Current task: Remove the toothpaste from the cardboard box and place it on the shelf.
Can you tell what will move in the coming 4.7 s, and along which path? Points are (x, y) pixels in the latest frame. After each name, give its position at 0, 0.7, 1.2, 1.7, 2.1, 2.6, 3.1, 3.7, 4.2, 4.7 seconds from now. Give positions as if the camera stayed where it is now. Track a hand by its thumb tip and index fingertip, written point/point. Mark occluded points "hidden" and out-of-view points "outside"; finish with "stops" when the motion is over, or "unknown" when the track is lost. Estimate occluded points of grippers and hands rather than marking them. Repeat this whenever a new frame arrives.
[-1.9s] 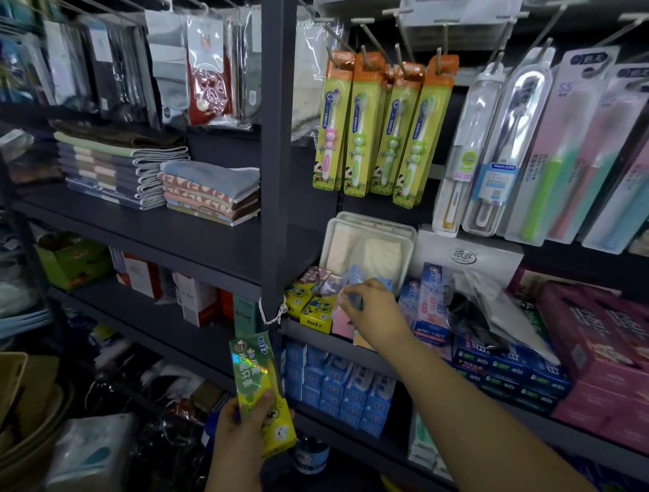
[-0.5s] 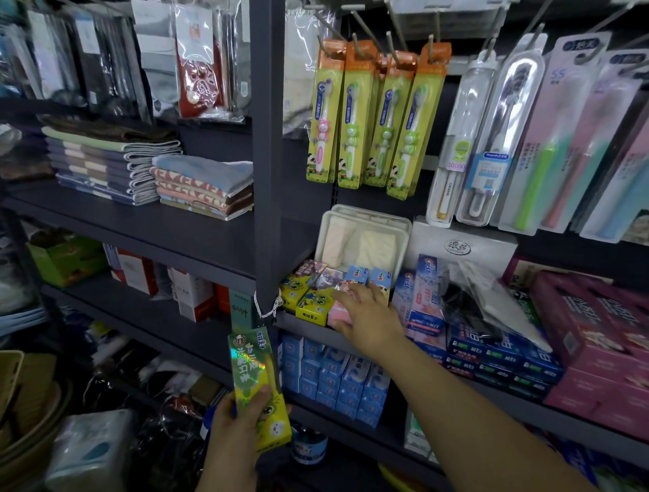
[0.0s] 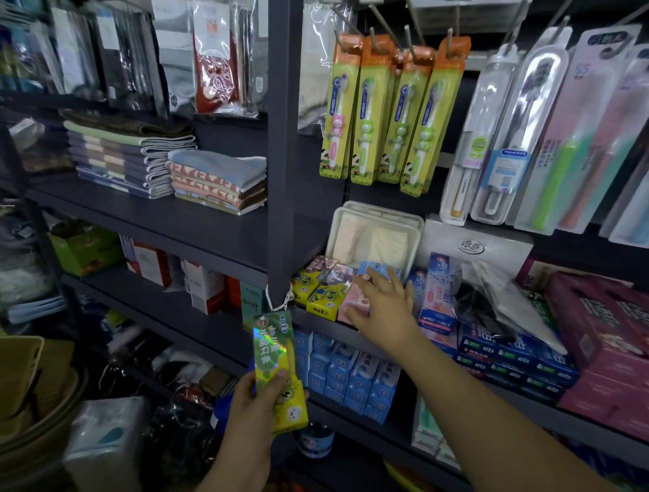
green and yellow toothpaste box: (279, 370) (318, 288) (330, 284) stops
left hand: (283, 369)/(280, 363) (271, 314)/(280, 314) (239, 367)/(241, 368) (243, 387)/(248, 382) (218, 420)/(224, 419) outside outside outside outside outside
right hand: (346, 305)/(353, 274) (321, 321)/(316, 334) (325, 298)/(329, 299) (330, 295)/(323, 299) (302, 376)/(302, 377) outside outside outside outside outside

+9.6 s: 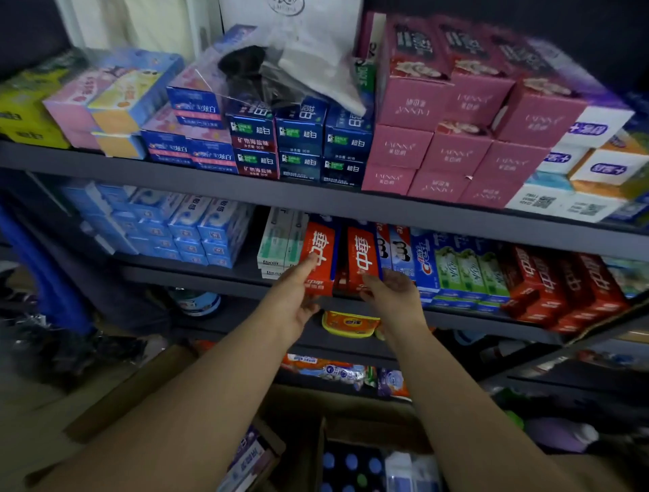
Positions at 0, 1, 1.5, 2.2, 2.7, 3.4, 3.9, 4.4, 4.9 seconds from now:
red and blue toothpaste box: (295, 246) hidden hidden (261, 347) (369, 352) (498, 316) (484, 303) (501, 308) (554, 304)
red and blue toothpaste box: (335, 252) hidden hidden (384, 388) (508, 413) (607, 305) (580, 279) (587, 277) (587, 276)
left hand: (320, 254)/(321, 264) (331, 258)/(328, 263) (331, 300)/(329, 299) (242, 413)/(241, 405) (346, 420)/(346, 409) (505, 367)/(473, 354) (484, 350)/(463, 340) (504, 352)/(478, 342) (555, 345)/(533, 339)
right hand: (361, 275)/(375, 273) (363, 262)/(376, 260) (365, 306)/(369, 303) (383, 459)/(400, 431) (499, 481)/(498, 473) (613, 330)/(597, 332) (570, 303)/(568, 316) (581, 295)/(562, 304) (587, 332)/(577, 323)

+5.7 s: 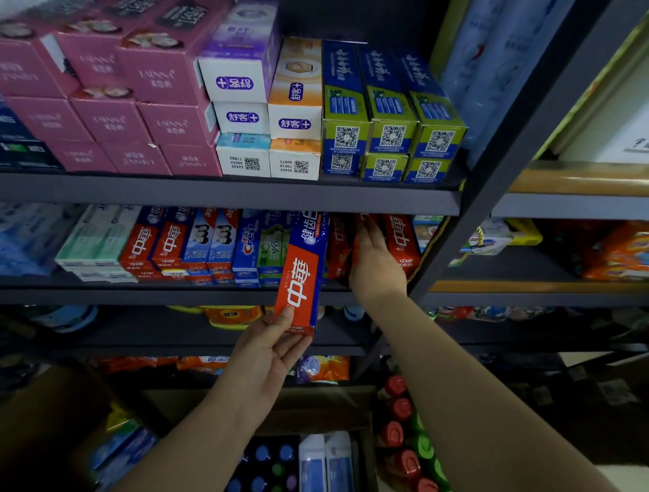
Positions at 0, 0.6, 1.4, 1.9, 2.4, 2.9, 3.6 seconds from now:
red and blue toothpaste box: (303, 270) (307, 273) (394, 247) (406, 239) (404, 235) stops
left hand: (291, 310)/(291, 305) (297, 314)/(296, 308) (309, 333)/(314, 331) (277, 366)/(285, 365) (280, 375)/(287, 376) (266, 377)/(275, 376) (216, 396)/(225, 393)
right hand: (361, 267)/(362, 217) (348, 282)/(351, 264) (400, 259)/(394, 279) (403, 251)/(404, 267) (406, 236)/(393, 247) (403, 233)/(394, 251) (392, 259)/(387, 266)

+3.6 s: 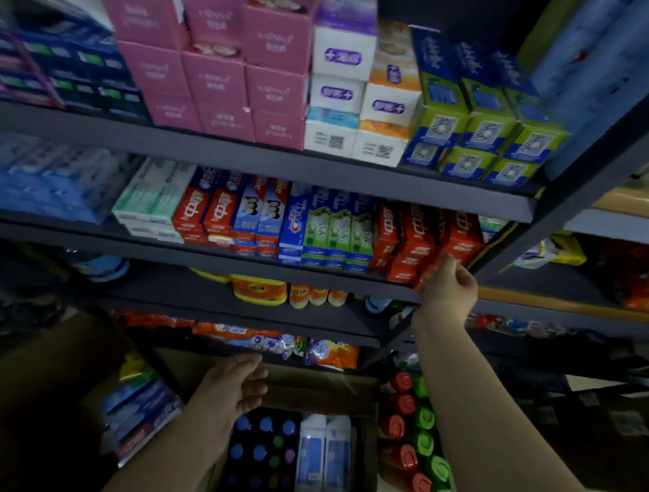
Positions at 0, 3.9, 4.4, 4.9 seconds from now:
red and blue toothpaste box: hidden outside (44, 352) (106, 300)
right hand: (445, 258)/(437, 264) outside (48, 402)/(63, 395) (88, 351)/(120, 350)

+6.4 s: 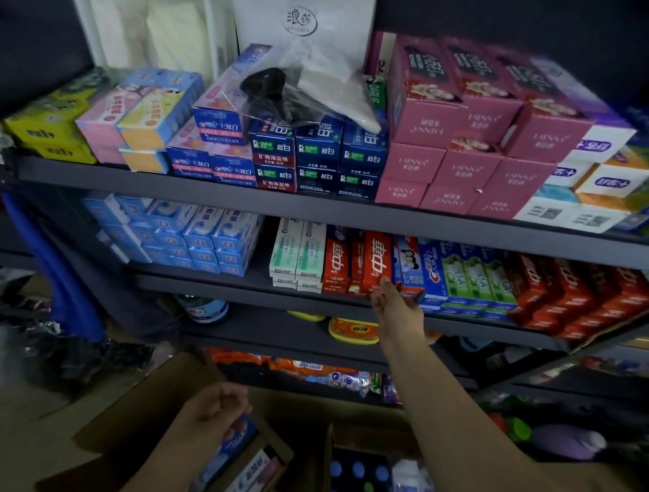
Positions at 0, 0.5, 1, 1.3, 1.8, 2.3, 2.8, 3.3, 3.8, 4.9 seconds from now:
red and blue toothpaste box: (629, 284) (629, 284) (629, 284) (629, 284) (629, 284) (629, 284) (629, 284) (621, 288) (580, 313) (372, 330)
red and blue toothpaste box: (378, 258) (360, 253) (340, 257) (340, 254) (342, 255) (343, 254) (411, 295) (482, 294) (449, 298) (333, 326)
left hand: (240, 405)/(247, 402) (241, 412)/(247, 410) (240, 422)/(246, 418) (241, 417)/(246, 416) (298, 350)/(304, 348) (343, 263)/(337, 274) (396, 322)/(389, 334) (463, 318)/(453, 323) (429, 325)/(420, 327) (335, 392)/(327, 383)
right hand: (378, 281)/(380, 286) (360, 273)/(366, 285) (342, 277)/(342, 281) (342, 269)/(339, 282) (374, 300)/(372, 302) (422, 340)/(415, 339) (517, 336)/(517, 329) (594, 295)/(644, 282) (557, 347)/(608, 343) (346, 401)/(389, 378)

